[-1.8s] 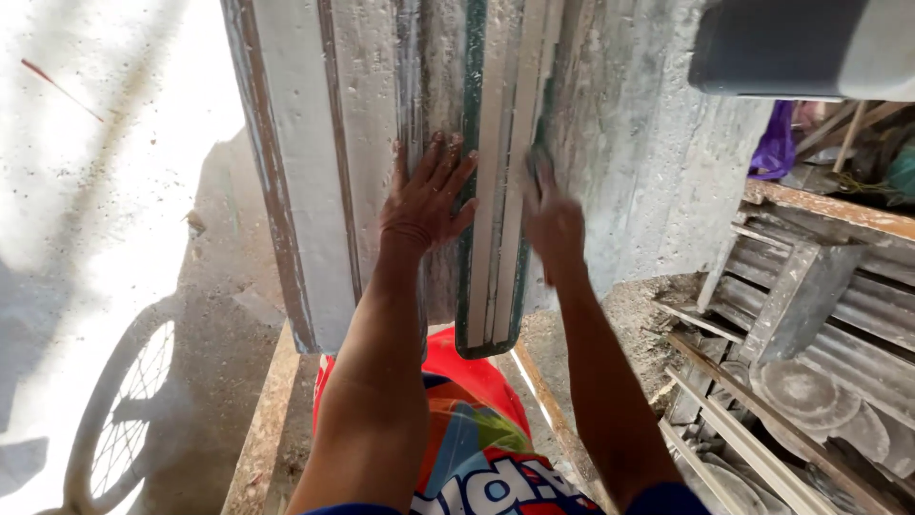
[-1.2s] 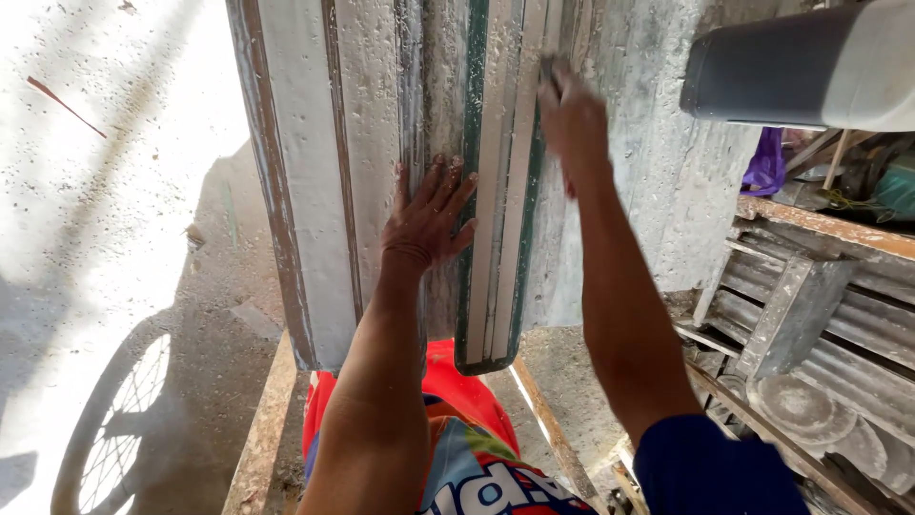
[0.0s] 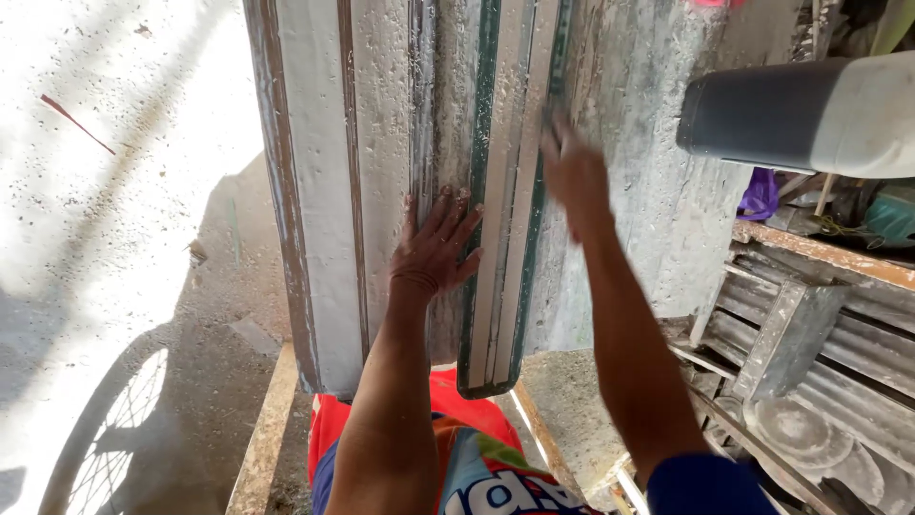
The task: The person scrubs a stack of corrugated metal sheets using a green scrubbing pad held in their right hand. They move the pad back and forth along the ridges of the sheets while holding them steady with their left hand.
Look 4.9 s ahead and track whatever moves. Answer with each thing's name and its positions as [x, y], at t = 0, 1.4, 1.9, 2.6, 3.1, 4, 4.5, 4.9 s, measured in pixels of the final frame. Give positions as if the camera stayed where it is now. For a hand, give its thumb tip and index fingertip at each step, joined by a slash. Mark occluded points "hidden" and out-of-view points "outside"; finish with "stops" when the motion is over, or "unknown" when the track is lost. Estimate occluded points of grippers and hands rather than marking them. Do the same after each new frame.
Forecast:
small hand scraper (scrubbing tool): [556, 129] [576, 25] [536, 443] [497, 409] [499, 403] [510, 317] [511, 308] [526, 147]
right hand: [545, 132]/[563, 102] [570, 37]/[582, 26] [521, 440]/[528, 426] [486, 420]/[503, 398] [491, 381]/[508, 356] [498, 330]/[513, 301] [499, 325]/[517, 297] [514, 173]/[534, 146]

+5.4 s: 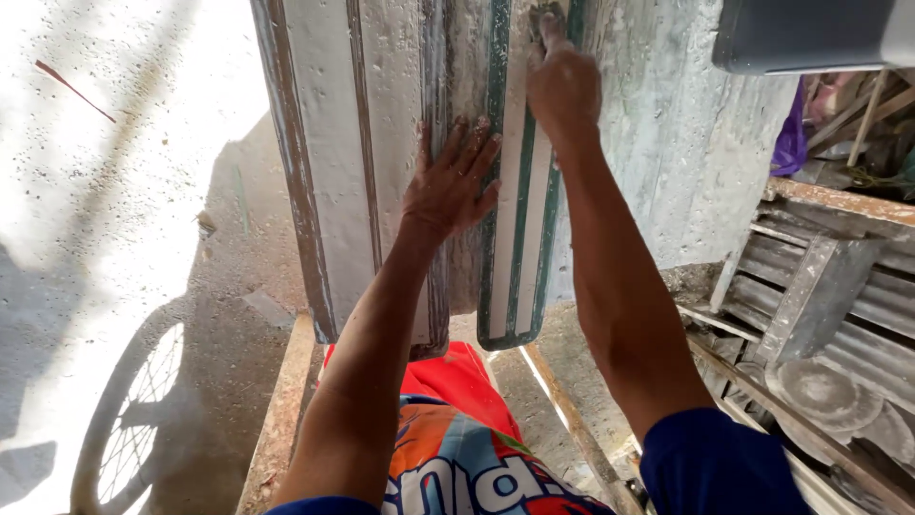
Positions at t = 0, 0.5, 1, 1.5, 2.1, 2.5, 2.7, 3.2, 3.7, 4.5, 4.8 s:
small hand scraper (scrubbing tool): [549, 29] [545, 55] outside outside outside [530, 246] [520, 371] [519, 363] [496, 351] [500, 236] [521, 194]
left hand: [498, 181]/[496, 135] [496, 180]/[493, 132] [497, 183]/[495, 137] [499, 187]/[496, 139] [497, 180]/[493, 133] [495, 184]/[493, 137] [498, 182]/[498, 136] [499, 182]/[498, 137] [491, 176]/[496, 138] [500, 180]/[498, 133] [429, 177]/[439, 123]
right hand: [535, 58]/[556, 23] [533, 79]/[549, 45] outside outside outside [521, 253]/[533, 237] [507, 388]/[516, 362] [530, 352]/[512, 361] [485, 370]/[500, 345] [493, 259]/[509, 233] [497, 212]/[516, 192]

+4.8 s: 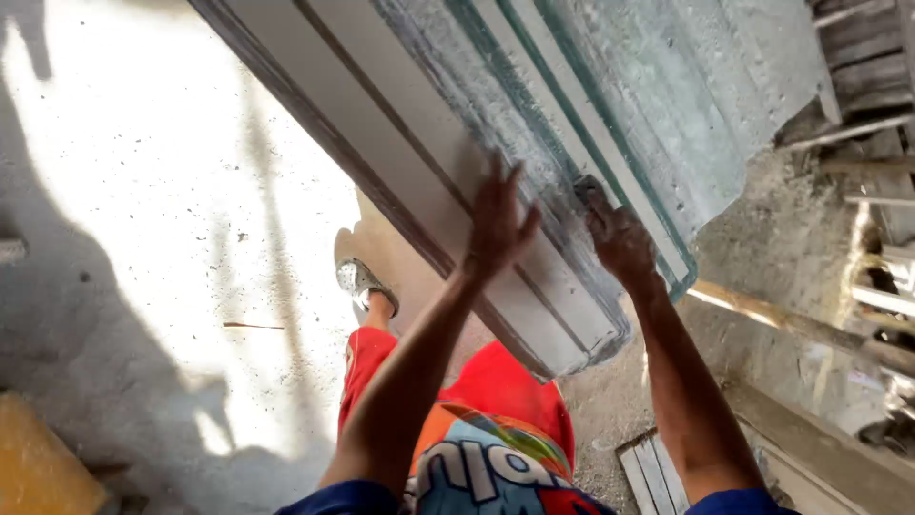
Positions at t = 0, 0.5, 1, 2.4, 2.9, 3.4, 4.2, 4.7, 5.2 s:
small hand scraper (scrubbing tool): [592, 199] [542, 93] outside outside outside outside outside outside outside
left hand: [529, 241]/[506, 201] [382, 125]/[355, 63] outside outside outside outside outside outside outside
right hand: [584, 224]/[586, 200] [538, 103]/[548, 78] outside outside outside outside outside outside outside

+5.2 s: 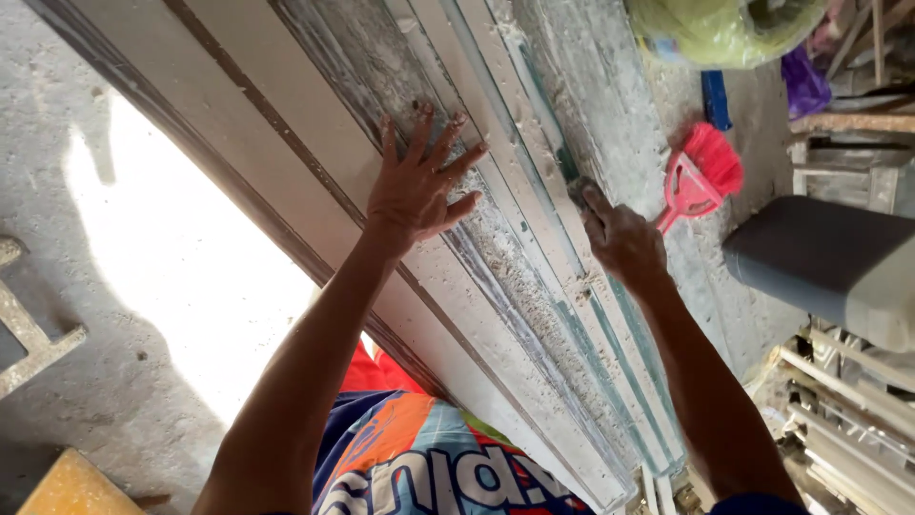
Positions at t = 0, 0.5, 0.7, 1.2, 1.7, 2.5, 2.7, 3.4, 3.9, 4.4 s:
small hand scraper (scrubbing tool): [588, 199] [574, 168] [548, 96] [541, 83] [550, 134] [523, 75] [504, 21] [538, 106] [536, 82] [508, 32]
right hand: [581, 212]/[583, 184] [568, 187]/[568, 161] [543, 114]/[549, 88] [538, 96]/[539, 78] [550, 158]/[554, 127] [524, 94]/[522, 66] [507, 44]/[508, 25] [533, 116]/[535, 87] [532, 94]/[538, 63] [505, 48]/[511, 18]

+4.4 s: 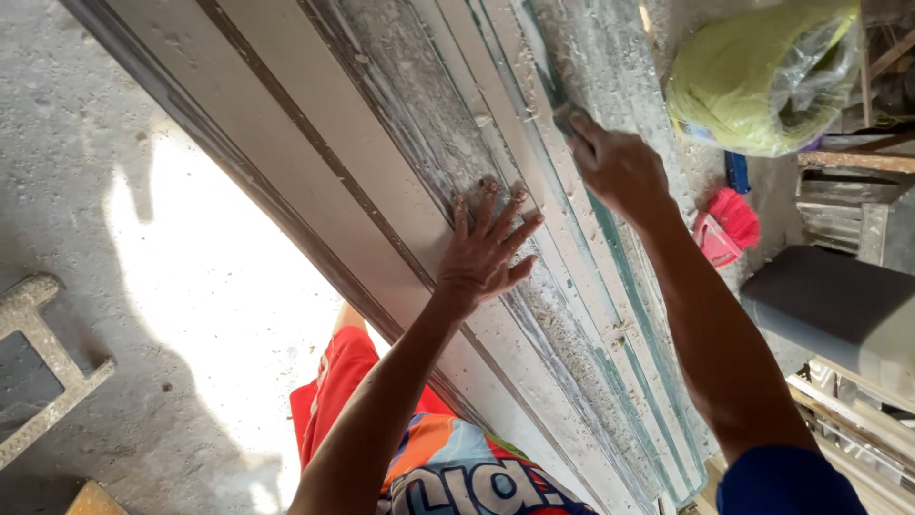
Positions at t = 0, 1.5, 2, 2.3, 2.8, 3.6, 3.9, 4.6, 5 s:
small hand scraper (scrubbing tool): [573, 124] [563, 75] [566, 69] [547, 17] [576, 106] [657, 370] [671, 384] [654, 390] [654, 367]
right hand: [571, 139]/[576, 112] [557, 73]/[552, 42] [563, 78]/[566, 50] [543, 29]/[537, 1] [574, 122]/[573, 98] [653, 361]/[659, 351] [672, 367]/[665, 364] [650, 405]/[650, 384] [649, 384]/[652, 359]

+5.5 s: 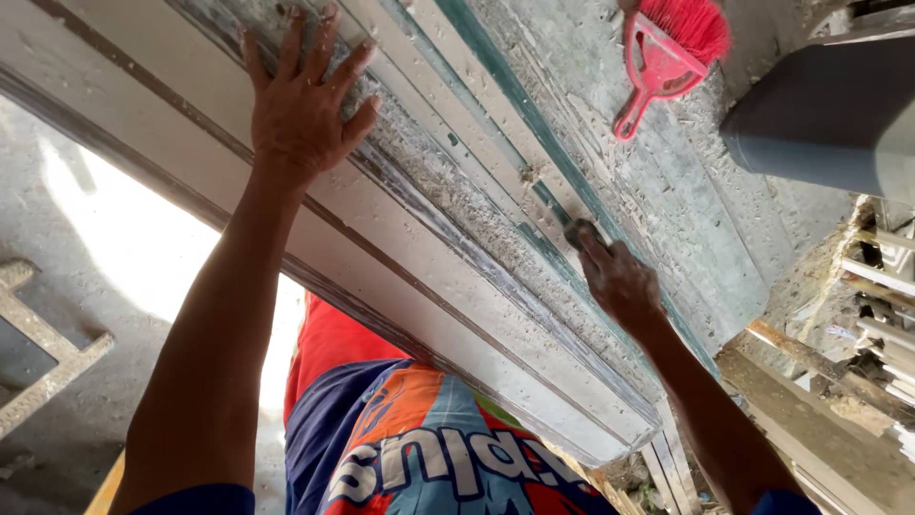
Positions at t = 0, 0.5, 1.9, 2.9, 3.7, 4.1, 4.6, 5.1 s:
small hand scraper (scrubbing tool): [583, 237] [557, 202] [562, 208] [440, 56] outside outside outside outside
left hand: [373, 92]/[367, 37] [374, 92]/[367, 36] [332, 40]/outside [330, 44]/outside [338, 47]/outside [345, 53]/outside [337, 47]/outside [340, 46]/outside
right hand: [581, 262]/[581, 232] [552, 223]/[552, 192] [558, 231]/[562, 201] [442, 84]/[431, 39] outside outside outside outside

